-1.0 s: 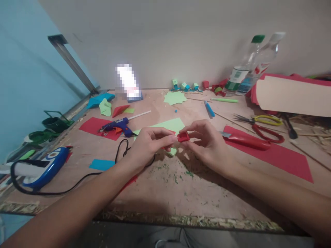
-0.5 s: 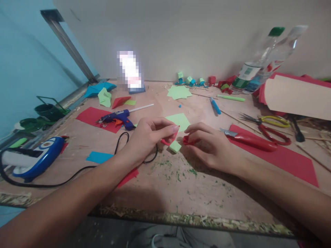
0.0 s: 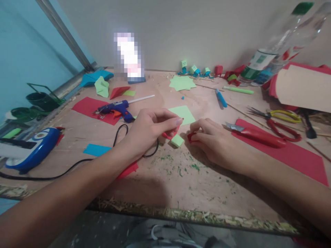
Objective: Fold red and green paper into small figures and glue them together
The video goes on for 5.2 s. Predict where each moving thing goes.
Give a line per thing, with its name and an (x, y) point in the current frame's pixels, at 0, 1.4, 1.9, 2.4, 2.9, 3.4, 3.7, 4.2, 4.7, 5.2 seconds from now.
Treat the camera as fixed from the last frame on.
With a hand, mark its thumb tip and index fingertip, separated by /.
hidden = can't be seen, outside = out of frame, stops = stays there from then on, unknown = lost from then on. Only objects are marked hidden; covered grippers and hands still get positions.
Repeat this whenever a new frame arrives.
small red paper box: (191, 138) (192, 130) (190, 133) (188, 135) (186, 135) (187, 134) (187, 134) (188, 134) (189, 136) (191, 138)
red accordion-folded paper strip: (171, 134) (183, 128) (182, 135) (181, 136) (179, 135) (178, 131) (177, 131) (174, 130) stops
left hand: (187, 121)/(181, 126) (190, 132)/(188, 132) (185, 138)/(186, 141) (183, 138)/(184, 143) (178, 136)/(180, 143) (183, 131)/(184, 140) (184, 131)/(187, 138) (187, 129)/(188, 139) (189, 130)/(187, 131) (191, 133)/(191, 135)
right hand: (191, 141)/(192, 145) (193, 136)/(190, 121) (190, 139)/(184, 121) (188, 140)/(178, 124) (184, 141)/(178, 125) (184, 142)/(184, 126) (184, 143)/(186, 125) (185, 144)/(187, 125) (188, 134)/(185, 124) (186, 137)/(185, 125)

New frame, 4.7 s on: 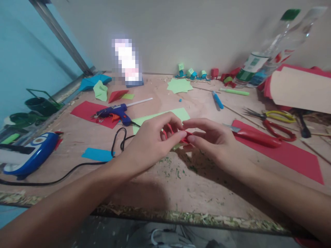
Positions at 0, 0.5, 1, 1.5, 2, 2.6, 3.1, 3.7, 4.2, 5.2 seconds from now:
small red paper box: (186, 138) (188, 140) (190, 141) (189, 139) (189, 140) (190, 140) (190, 132) (202, 126) (188, 140) (178, 143)
red accordion-folded paper strip: (168, 131) (170, 132) (173, 133) (175, 134) (173, 138) (173, 137) (175, 131) (190, 132) (177, 143) hidden
left hand: (186, 132)/(184, 133) (188, 135)/(188, 137) (189, 137)/(190, 138) (190, 147)/(197, 134) (186, 143)/(194, 136) (190, 144)/(195, 137) (183, 133)/(191, 127) (185, 148)/(178, 147) (180, 156)/(187, 131) (178, 154)/(189, 133)
right hand: (185, 136)/(182, 127) (183, 139)/(182, 127) (188, 140)/(184, 127) (189, 139)/(186, 122) (188, 142)/(182, 130) (186, 141)/(182, 133) (196, 132)/(193, 130) (204, 125)/(202, 120) (190, 139)/(185, 138) (181, 148)/(179, 140)

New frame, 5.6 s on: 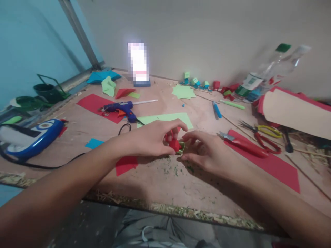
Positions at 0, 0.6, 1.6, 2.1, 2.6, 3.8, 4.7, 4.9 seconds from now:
small red paper box: (175, 145) (182, 144) stops
left hand: (175, 152)/(187, 134) (184, 146)/(189, 144) (185, 150)/(186, 147) (182, 148)/(187, 142) (180, 144)/(183, 144) (180, 146)/(181, 146) stops
right hand: (180, 156)/(182, 144) (184, 154)/(177, 130) (183, 154)/(178, 126) (182, 156)/(177, 126) stops

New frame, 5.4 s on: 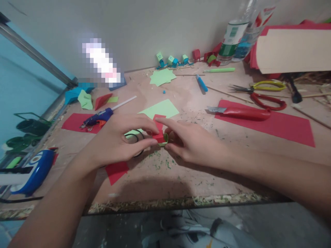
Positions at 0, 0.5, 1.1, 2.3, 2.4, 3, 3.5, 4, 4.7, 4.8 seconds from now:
small red paper box: (159, 138) (159, 138) (159, 138) (160, 138) (160, 138) (161, 138) (154, 141) (147, 148) (147, 138) (149, 138)
small green paper box: (164, 141) (165, 141) (164, 142) (165, 143) (164, 143) (164, 144) (162, 141) (155, 143) (161, 142) (160, 143)
left hand: (158, 139)/(160, 138) (159, 141)/(161, 140) (160, 141)/(162, 140) (160, 142)/(162, 142) (160, 142)/(162, 142) (160, 142)/(162, 140) (158, 144)/(158, 137) (148, 156)/(139, 145) (147, 140)/(155, 141) (149, 141)/(158, 140)
right hand: (168, 144)/(155, 120) (168, 144)/(155, 120) (168, 144)/(155, 120) (169, 145)/(154, 120) (169, 144)/(154, 119) (168, 145)/(154, 121) (167, 148)/(156, 119) (159, 149)/(151, 134) (165, 148)/(156, 143) (165, 149)/(156, 142)

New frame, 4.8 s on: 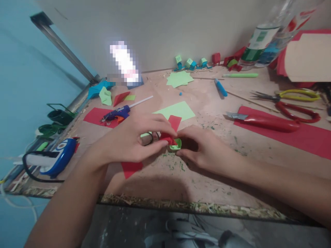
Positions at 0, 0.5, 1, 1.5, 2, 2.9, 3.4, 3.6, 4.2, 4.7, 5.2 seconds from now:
small red paper box: (166, 138) (172, 144) (171, 144) (169, 143) (162, 157) (163, 147) (166, 139) (168, 139) (170, 142) (175, 142) (175, 145)
left hand: (169, 142)/(177, 141) (175, 146)/(178, 146) (174, 146)/(178, 145) (175, 146)/(179, 144) (176, 148)/(179, 142) (167, 155)/(165, 153) (168, 144)/(173, 140) (170, 143)/(173, 138) (175, 145)/(178, 143) (181, 149)/(177, 141) (181, 152)/(177, 147)

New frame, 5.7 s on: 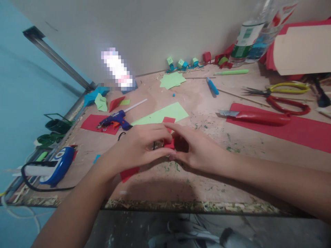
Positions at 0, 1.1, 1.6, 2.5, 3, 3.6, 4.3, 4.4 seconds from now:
small red paper box: (169, 145) (154, 171) (150, 156) (163, 136) (163, 129) (160, 130) (163, 138) (164, 137)
red accordion-folded paper strip: hidden hidden (160, 151) (171, 144) (173, 136) (169, 135) hidden hidden
small green paper box: hidden (154, 153) (163, 150) (170, 145) (171, 145) (172, 144) stops
left hand: (174, 151)/(170, 149) (159, 161)/(143, 164) (158, 157)/(159, 151) (173, 138)/(168, 137) (173, 115)/(167, 124) (171, 123)/(166, 123) (171, 140)/(175, 135) (173, 142)/(175, 135)
right hand: (170, 154)/(160, 125) (169, 156)/(151, 154) (170, 152)/(163, 149) (174, 150)/(169, 145) (171, 152)/(170, 143) (173, 148)/(170, 140) (178, 149)/(181, 147) (178, 148)/(178, 148)

